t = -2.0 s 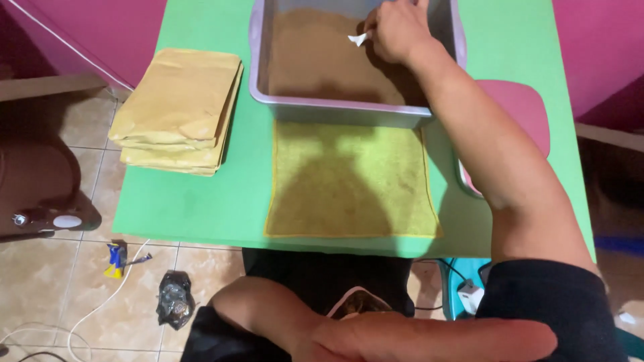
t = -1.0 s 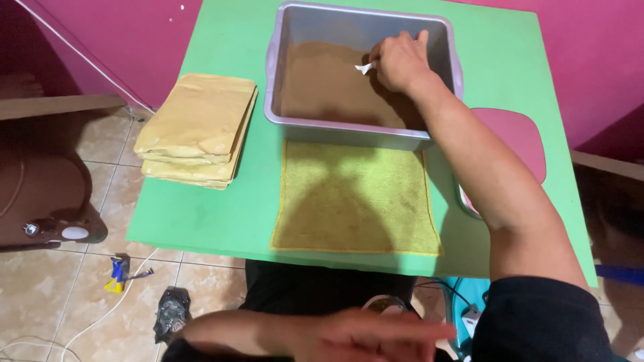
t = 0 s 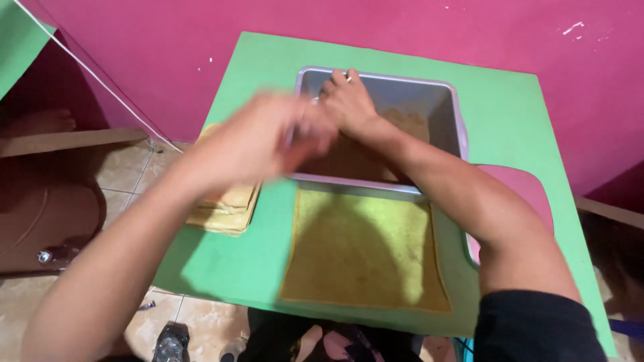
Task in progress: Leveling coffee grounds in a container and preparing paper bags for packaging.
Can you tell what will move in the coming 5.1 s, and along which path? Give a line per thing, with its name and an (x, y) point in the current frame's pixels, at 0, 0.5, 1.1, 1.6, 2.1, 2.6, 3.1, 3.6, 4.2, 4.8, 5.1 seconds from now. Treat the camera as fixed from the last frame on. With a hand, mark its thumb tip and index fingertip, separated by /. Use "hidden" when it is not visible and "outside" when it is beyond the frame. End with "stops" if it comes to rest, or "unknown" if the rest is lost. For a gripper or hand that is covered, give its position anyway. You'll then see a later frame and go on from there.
white plastic spoon: (318, 100) (375, 104) (356, 101) (356, 120) (361, 118) (359, 137) (358, 122) (362, 127) (372, 120) (391, 146) (416, 151)
left hand: (320, 142)/(324, 150) (358, 59)/(350, 70) (351, 64)/(359, 66) (351, 65)/(356, 70) (353, 66)/(356, 71) (352, 65)/(354, 69) stops
right hand: (323, 104)/(328, 104) (389, 96)/(389, 100) (369, 105)/(375, 105) (359, 121)/(348, 125) (377, 117)/(378, 118) (365, 143)/(354, 147) (371, 120)/(361, 121) (363, 129)/(351, 136) (389, 111)/(376, 112) (402, 139)/(387, 146) (428, 141)/(412, 150)

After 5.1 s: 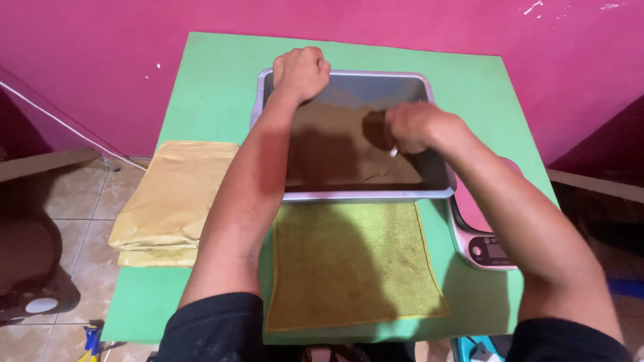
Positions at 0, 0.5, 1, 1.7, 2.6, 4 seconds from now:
white plastic spoon: (394, 151) (402, 143) (410, 111) (349, 147) (346, 135) (365, 119)
left hand: (318, 61)/(317, 72) (320, 62)/(317, 72) (320, 61)/(318, 71) (321, 61)/(316, 75) (322, 62)/(322, 56) (324, 131)/(321, 123)
right hand: (407, 140)/(390, 149) (413, 133)/(413, 140) (418, 93)/(422, 96) (357, 143)/(346, 153) (360, 136)/(342, 130) (368, 114)/(362, 117)

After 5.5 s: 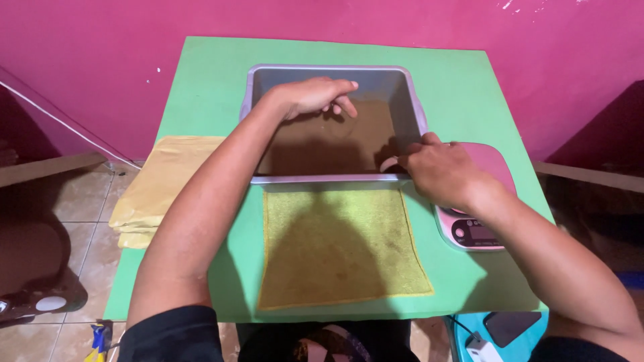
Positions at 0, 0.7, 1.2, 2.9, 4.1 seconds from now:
white plastic spoon: (396, 162) (420, 157) stops
stack of tan paper bags: (162, 187) (162, 187) (162, 187) (162, 187) (173, 196)
left hand: (354, 84)/(355, 113) (348, 36)/(367, 68) (364, 97)/(373, 82) (341, 66)/(346, 51) (136, 142)/(131, 155)
right hand: (416, 170)/(407, 179) (355, 88)/(349, 52) (359, 82)/(344, 89) (362, 71)/(352, 43) (222, 178)/(218, 180)

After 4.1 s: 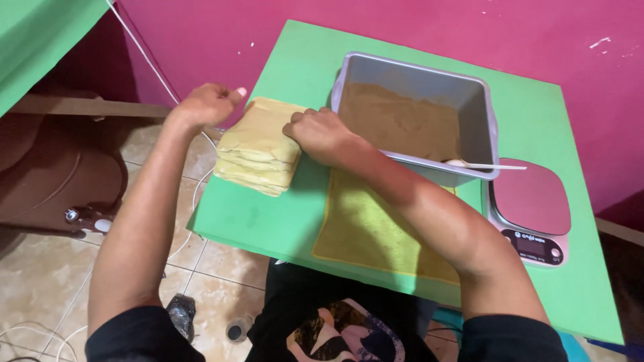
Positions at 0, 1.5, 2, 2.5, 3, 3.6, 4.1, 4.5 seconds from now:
stack of tan paper bags: (261, 144) (267, 138) (292, 101) (291, 92) (287, 99) stops
single tan paper bag: hidden hidden hidden hidden (284, 79) (277, 69) (275, 41) (311, 118)
left hand: (245, 91)/(233, 103) (252, 97)/(238, 121) (270, 87)/(259, 106) (259, 75)/(258, 95) (254, 72)/(257, 88) (259, 85)/(247, 89) (236, 68)/(244, 88) (258, 94)/(335, 69)
right hand: (301, 140)/(297, 141) (262, 201)/(236, 149) (279, 130)/(263, 108) (253, 123)/(268, 97) (288, 85)/(284, 84) (272, 61)/(292, 50) (298, 57)/(284, 27) (350, 195)/(332, 188)

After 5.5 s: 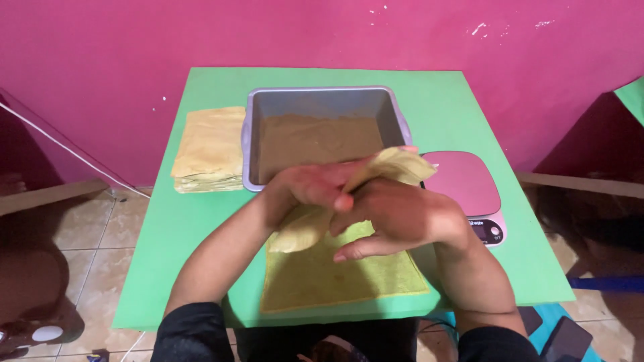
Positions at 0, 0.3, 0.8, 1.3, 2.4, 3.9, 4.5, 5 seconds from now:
single tan paper bag: (352, 191) (351, 183) (347, 168) (352, 185) (378, 208) (403, 102) (356, 97) (362, 92)
left hand: (363, 211)/(422, 152) (348, 246)/(387, 116) (361, 238)/(367, 90) (361, 256)/(383, 117) (361, 188)/(353, 189) (331, 143)/(349, 132) (252, 105)/(249, 97) (271, 95)/(260, 100)
right hand: (340, 254)/(329, 236) (365, 203)/(362, 194) (385, 139)/(393, 111) (380, 146)/(386, 141) (389, 184)/(401, 194) (473, 95)/(472, 97) (442, 116)/(452, 120) (441, 121)/(432, 119)

